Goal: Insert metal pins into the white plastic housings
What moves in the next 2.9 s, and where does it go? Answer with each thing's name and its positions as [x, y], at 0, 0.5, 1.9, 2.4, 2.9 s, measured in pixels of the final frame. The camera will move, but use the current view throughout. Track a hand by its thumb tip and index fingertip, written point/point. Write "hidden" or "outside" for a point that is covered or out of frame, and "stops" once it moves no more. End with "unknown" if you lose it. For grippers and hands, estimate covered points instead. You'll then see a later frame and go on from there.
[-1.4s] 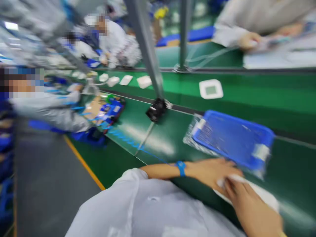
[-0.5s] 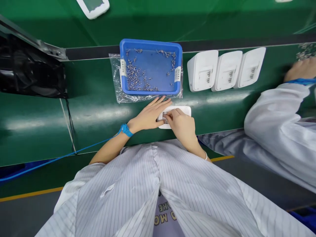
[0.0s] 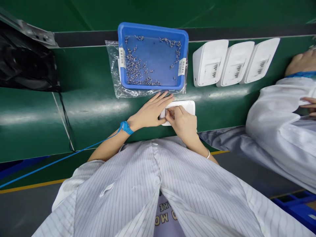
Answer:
yellow-handled pressing tool: hidden hidden [172, 104] [171, 103] [167, 113]
right hand: [169, 111]/[170, 112] [169, 110]/[170, 112] [213, 82]/[179, 98] [215, 79]/[187, 105] [170, 139]/[170, 138]

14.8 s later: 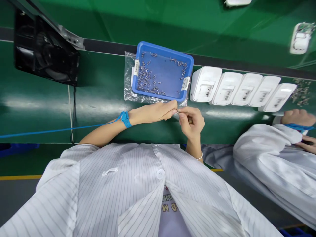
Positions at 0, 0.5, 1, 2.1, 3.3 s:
yellow-handled pressing tool: [190, 120] [190, 120] [184, 123] [181, 108] [178, 105]
small metal pin: [178, 112] [177, 116] [176, 111] [174, 101] [172, 101]
left hand: [174, 113]/[169, 115] [179, 112]/[169, 117] [177, 108]/[171, 113] [173, 100]/[163, 111] [172, 102]/[163, 111]
right hand: [179, 114]/[178, 110] [179, 117]/[178, 115] [180, 110]/[180, 112] [172, 107]/[173, 99] [175, 105]/[173, 97]

